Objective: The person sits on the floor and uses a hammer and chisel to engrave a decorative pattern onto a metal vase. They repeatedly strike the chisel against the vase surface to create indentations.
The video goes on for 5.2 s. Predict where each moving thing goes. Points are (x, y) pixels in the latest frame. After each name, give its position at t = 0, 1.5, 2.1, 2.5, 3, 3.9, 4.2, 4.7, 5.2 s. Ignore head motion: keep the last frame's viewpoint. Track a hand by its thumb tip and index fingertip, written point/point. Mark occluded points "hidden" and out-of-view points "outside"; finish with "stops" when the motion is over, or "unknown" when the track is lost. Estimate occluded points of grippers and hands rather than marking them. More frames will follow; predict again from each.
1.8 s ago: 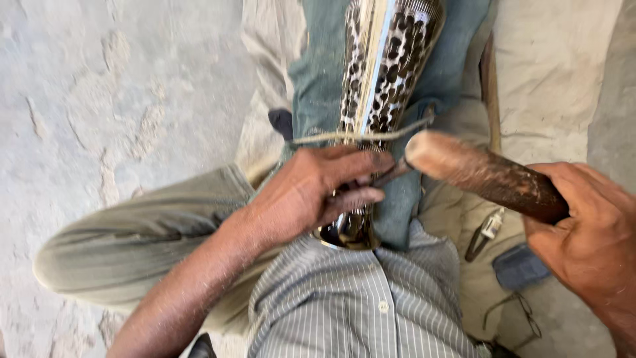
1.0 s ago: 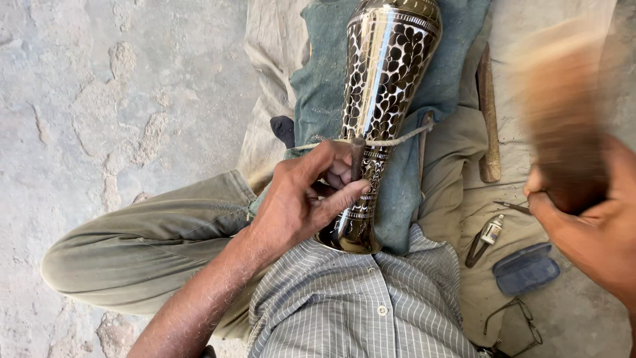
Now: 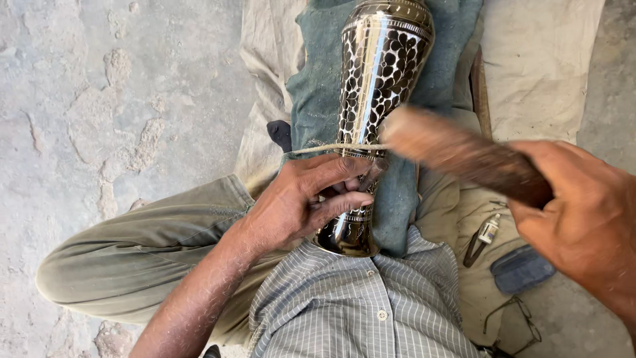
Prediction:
wooden mallet stick: (472, 159) (575, 191) (454, 154) (488, 131) (454, 162) (464, 159) (518, 128) (570, 203) (560, 211)
steel chisel: (371, 176) (353, 168) (354, 175) (356, 173) (357, 177) (363, 180) (365, 177) (363, 172) (402, 178)
left hand: (367, 207)/(376, 171) (355, 195)/(355, 167) (356, 201)/(358, 161) (356, 202)/(360, 165) (356, 203)/(362, 167) (356, 207)/(367, 168) (356, 206)/(368, 170) (364, 204)/(371, 171) (398, 203)/(410, 169)
right hand: (511, 188)/(514, 161) (522, 193)/(529, 163) (513, 172)/(505, 136) (511, 176)/(507, 146) (509, 185)/(498, 146) (516, 183)/(510, 157) (514, 178)/(516, 165) (493, 200)/(522, 173) (502, 210)/(523, 196)

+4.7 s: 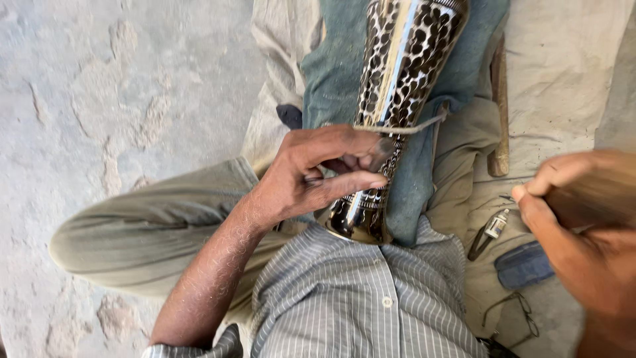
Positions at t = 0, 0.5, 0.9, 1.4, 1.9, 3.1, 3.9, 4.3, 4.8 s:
wooden mallet stick: (601, 197) (583, 206) (507, 170) (576, 185) (580, 190) (519, 144) (450, 171) (450, 171) (451, 180)
steel chisel: (381, 155) (421, 164) (430, 174) (425, 172) (413, 167) (392, 168) (300, 141) (349, 190) (344, 131)
left hand: (379, 189)/(390, 154) (415, 190)/(430, 155) (412, 193)/(432, 156) (416, 192)/(436, 157) (404, 193)/(417, 157) (382, 189)/(406, 156) (312, 141)/(299, 126) (383, 177)/(363, 162) (362, 164)/(353, 136)
right hand: (516, 191)/(551, 164) (519, 203)/(544, 189) (509, 203)/(520, 184) (515, 203)/(533, 186) (522, 194)/(535, 169) (552, 177)/(558, 164) (404, 223)/(421, 183) (386, 207)/(374, 161) (433, 224)/(460, 174)

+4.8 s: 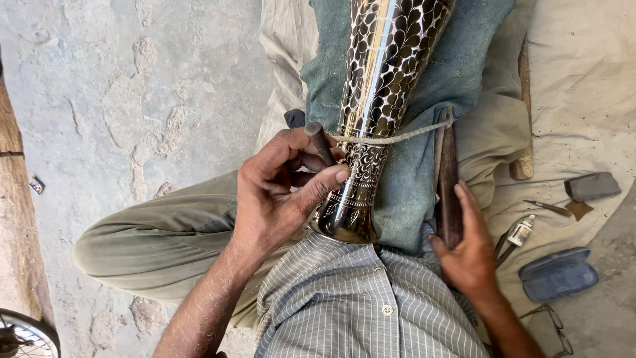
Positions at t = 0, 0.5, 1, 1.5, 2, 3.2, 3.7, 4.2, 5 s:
wooden mallet stick: (449, 189) (579, 161) (565, 114) (483, 169) (500, 166) (517, 166) (602, 201) (628, 108) (507, 163)
steel chisel: (322, 146) (377, 158) (382, 166) (378, 167) (385, 167) (385, 171) (362, 153) (370, 158) (373, 165)
left hand: (340, 179)/(332, 151) (379, 189)/(385, 148) (379, 190)/(391, 151) (374, 190)/(389, 148) (374, 193)/(390, 153) (376, 196)/(396, 154) (361, 185)/(368, 149) (363, 189)/(371, 143) (366, 191)/(379, 149)
right hand: (436, 233)/(464, 180) (513, 237)/(531, 194) (520, 197)/(531, 176) (524, 199)/(532, 171) (520, 206)/(524, 177) (540, 207)/(547, 195) (550, 201)/(565, 180) (560, 185)/(566, 172) (553, 195)/(564, 169)

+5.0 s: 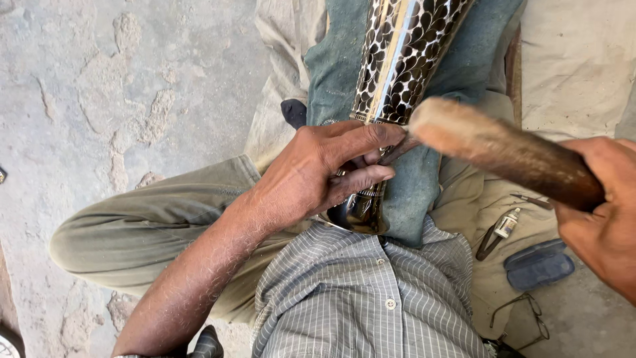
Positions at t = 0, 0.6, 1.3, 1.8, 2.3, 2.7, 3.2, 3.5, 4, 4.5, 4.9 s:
wooden mallet stick: (512, 156) (614, 149) (607, 140) (534, 160) (454, 195) stops
steel chisel: (397, 151) (402, 150) (405, 153) (407, 161) (334, 92) (343, 102) (310, 94) (314, 100) (329, 85) (325, 87) (322, 119)
blue glasses case: (539, 265) (539, 265) (539, 265) (539, 265) (539, 265) (539, 265) (539, 265) (539, 265) (545, 266) (555, 296) (554, 301)
small black clip-like item: hidden hidden hidden hidden hidden hidden hidden (551, 228) (501, 267) stops
left hand: (389, 178)/(404, 135) (389, 179)/(407, 133) (389, 181)/(408, 137) (393, 182)/(415, 142) (345, 110)/(334, 102) (351, 121)/(342, 116) (334, 118)/(315, 88) (336, 125)/(318, 101) (349, 110)/(335, 73) (345, 113)/(333, 80) (363, 125)/(359, 85)
right hand: (556, 188)/(567, 162) (546, 186)/(548, 166) (553, 182)/(563, 169) (543, 192)/(551, 190) outside outside/(321, 327) (448, 356)/(424, 336) (555, 228)/(556, 226) (512, 242)/(520, 223) (497, 275)/(514, 259) (483, 227)/(503, 191)

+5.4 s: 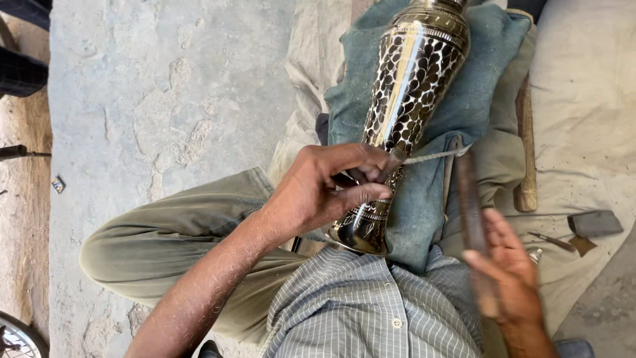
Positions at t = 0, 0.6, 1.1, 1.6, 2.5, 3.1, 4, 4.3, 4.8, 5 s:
wooden mallet stick: (475, 234) (504, 221) (581, 243) (519, 208) (517, 209) (481, 215) (479, 218) (505, 206) (554, 217) (545, 215)
steel chisel: (388, 167) (413, 193) (414, 191) (414, 182) (426, 195) (425, 198) (424, 199) (428, 198) stops
left hand: (387, 196)/(391, 164) (408, 207)/(436, 175) (399, 211)/(425, 181) (404, 207)/(421, 174) (418, 215)/(427, 183) (416, 215)/(428, 181) (414, 215)/(432, 184) (414, 215)/(437, 186) stops
right hand: (469, 256)/(492, 209) (524, 259)/(530, 250) (537, 250)/(547, 249) (528, 256)/(538, 244) (512, 260)/(522, 236) (516, 252)/(522, 224) (500, 253)/(511, 228) (500, 251)/(510, 230) (502, 250)/(512, 237) (506, 247)/(520, 238)

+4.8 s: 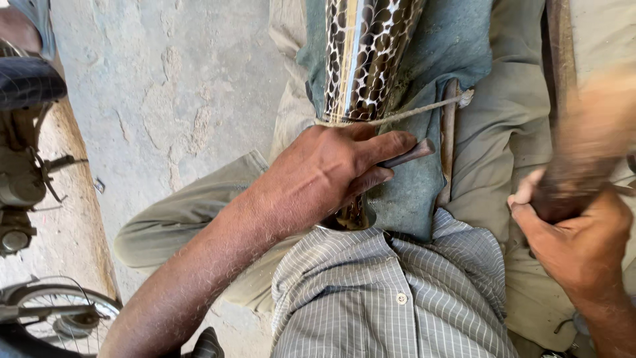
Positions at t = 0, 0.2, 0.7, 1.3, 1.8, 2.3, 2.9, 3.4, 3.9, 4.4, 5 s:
wooden mallet stick: (586, 154) (574, 154) (571, 179) (547, 103) (503, 140) (514, 124) (538, 119) (547, 118) (606, 162) (508, 142) (608, 128)
steel chisel: (405, 156) (406, 157) (383, 148) (381, 148) (387, 146) (387, 144) (393, 146) (390, 150) (402, 145) (404, 144) (417, 144)
left hand: (388, 176)/(414, 137) (389, 178)/(416, 138) (385, 171)/(395, 131) (374, 174)/(381, 131) (378, 172)/(394, 129) (379, 169)/(398, 129) (381, 174)/(402, 130) (382, 174)/(403, 129) (389, 165)/(409, 126) (388, 167)/(413, 126) (389, 149)/(424, 120)
right hand: (519, 202)/(531, 185) (523, 199)/(541, 186) (540, 187)/(565, 165) (539, 175)/(551, 152) (545, 171)/(559, 139) (534, 164)/(546, 138) (536, 161)/(543, 142) (536, 163)/(545, 142) (533, 169)/(552, 157) (523, 183)/(532, 159) (542, 171)/(565, 150)

